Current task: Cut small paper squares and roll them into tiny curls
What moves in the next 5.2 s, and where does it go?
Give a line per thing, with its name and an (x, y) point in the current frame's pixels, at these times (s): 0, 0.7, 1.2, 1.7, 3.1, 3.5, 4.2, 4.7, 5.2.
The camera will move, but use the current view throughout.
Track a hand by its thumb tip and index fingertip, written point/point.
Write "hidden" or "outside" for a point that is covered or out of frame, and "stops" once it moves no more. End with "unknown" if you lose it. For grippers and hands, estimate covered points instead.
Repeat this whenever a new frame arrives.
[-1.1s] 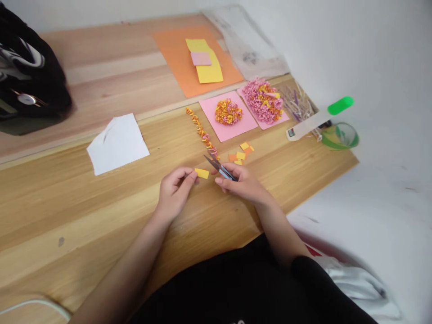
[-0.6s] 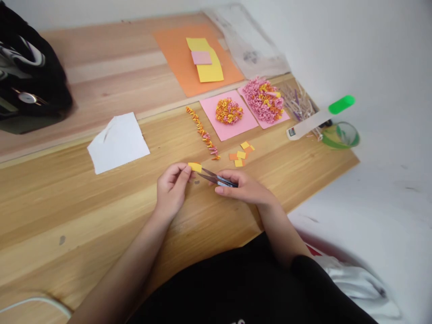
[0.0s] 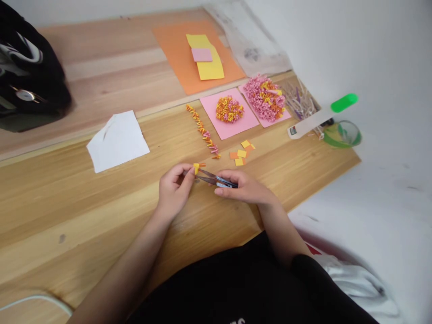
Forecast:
blue-handled thread snips: (218, 181) (218, 180) (248, 166) (256, 172) (242, 166) (231, 175) (225, 173) (224, 168) (220, 171)
small yellow paper piece: (196, 167) (205, 174) (211, 179) (212, 177) (208, 179) (201, 178) (209, 173) (207, 172) (207, 177)
left hand: (196, 169)/(198, 172) (201, 177)/(207, 180) (205, 176)/(206, 184) (205, 176)/(205, 185) (202, 174)/(202, 186) (194, 172)/(195, 186) (202, 171)/(203, 181) (203, 172)/(205, 180) (207, 173)/(205, 176)
right hand: (212, 194)/(214, 190) (213, 193)/(214, 190) (253, 165)/(248, 179) (253, 172)/(254, 182) (231, 161)/(229, 172) (217, 179)/(216, 188) (211, 174)/(215, 175) (208, 177)/(209, 176) (208, 178)/(207, 178)

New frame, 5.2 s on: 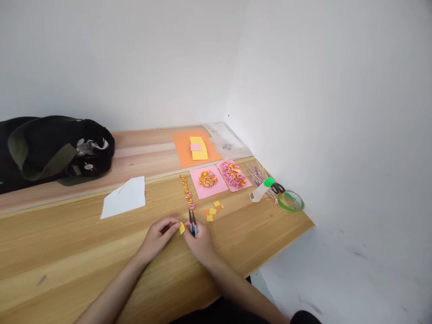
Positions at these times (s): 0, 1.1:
blue-handled thread snips: (193, 223) (196, 215)
small yellow paper piece: (182, 228) (183, 218)
left hand: (181, 223)/(181, 226) (180, 225)/(184, 216)
right hand: (183, 229)/(183, 229) (183, 219)/(184, 222)

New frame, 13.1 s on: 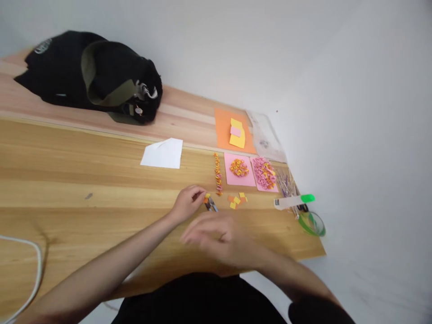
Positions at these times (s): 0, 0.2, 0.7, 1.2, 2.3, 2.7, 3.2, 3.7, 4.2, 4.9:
blue-handled thread snips: (211, 205) (215, 214) (216, 213) (210, 207) (207, 211) stops
small yellow paper piece: (207, 195) (207, 193) (201, 190) (197, 187) (202, 184) (200, 185) stops
left hand: (204, 193)/(206, 198) (204, 191)/(205, 198) (199, 186)/(201, 192) (195, 182)/(197, 186) (199, 185)/(201, 188) (198, 185)/(197, 187) (200, 189)/(196, 188) (199, 189)/(199, 182) stops
right hand: (196, 231)/(193, 237) (220, 223)/(217, 215) (217, 223)/(213, 208) (218, 195)/(203, 197) (209, 196)/(198, 202) (207, 197)/(198, 204) stops

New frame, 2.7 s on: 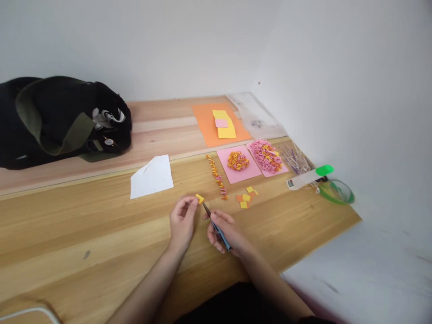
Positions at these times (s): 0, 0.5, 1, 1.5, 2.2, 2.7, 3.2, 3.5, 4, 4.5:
left hand: (197, 200)/(198, 202) (201, 204)/(197, 203) (201, 204)/(199, 196) (201, 205)/(202, 196) (202, 205)/(201, 196) (201, 205)/(201, 197) (202, 205)/(202, 197) (202, 205)/(202, 197) (201, 203)/(200, 196) (200, 200)/(201, 211)

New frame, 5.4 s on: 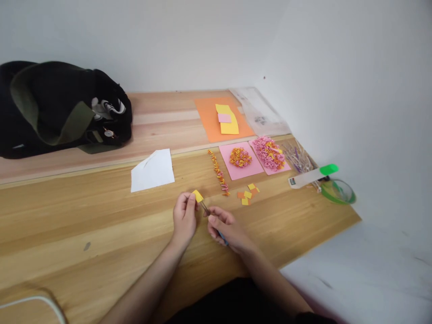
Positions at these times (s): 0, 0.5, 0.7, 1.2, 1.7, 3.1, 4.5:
blue-handled thread snips: (215, 223) (216, 225) (216, 225) (216, 224) (216, 223) (208, 200) (205, 197)
small yellow paper piece: (198, 196) (201, 197) (203, 199) (203, 198) (204, 198) (196, 187) (193, 175)
left hand: (196, 193)/(196, 204) (199, 195)/(199, 203) (200, 196)/(200, 202) (199, 197)/(198, 206) (200, 196)/(200, 206) (195, 182)/(194, 195) (189, 175)/(191, 182)
right hand: (208, 216)/(205, 217) (209, 213)/(206, 215) (210, 213)/(206, 214) (210, 211)/(207, 215) (210, 210)/(207, 214) (209, 188)/(200, 189) (201, 188)/(201, 196)

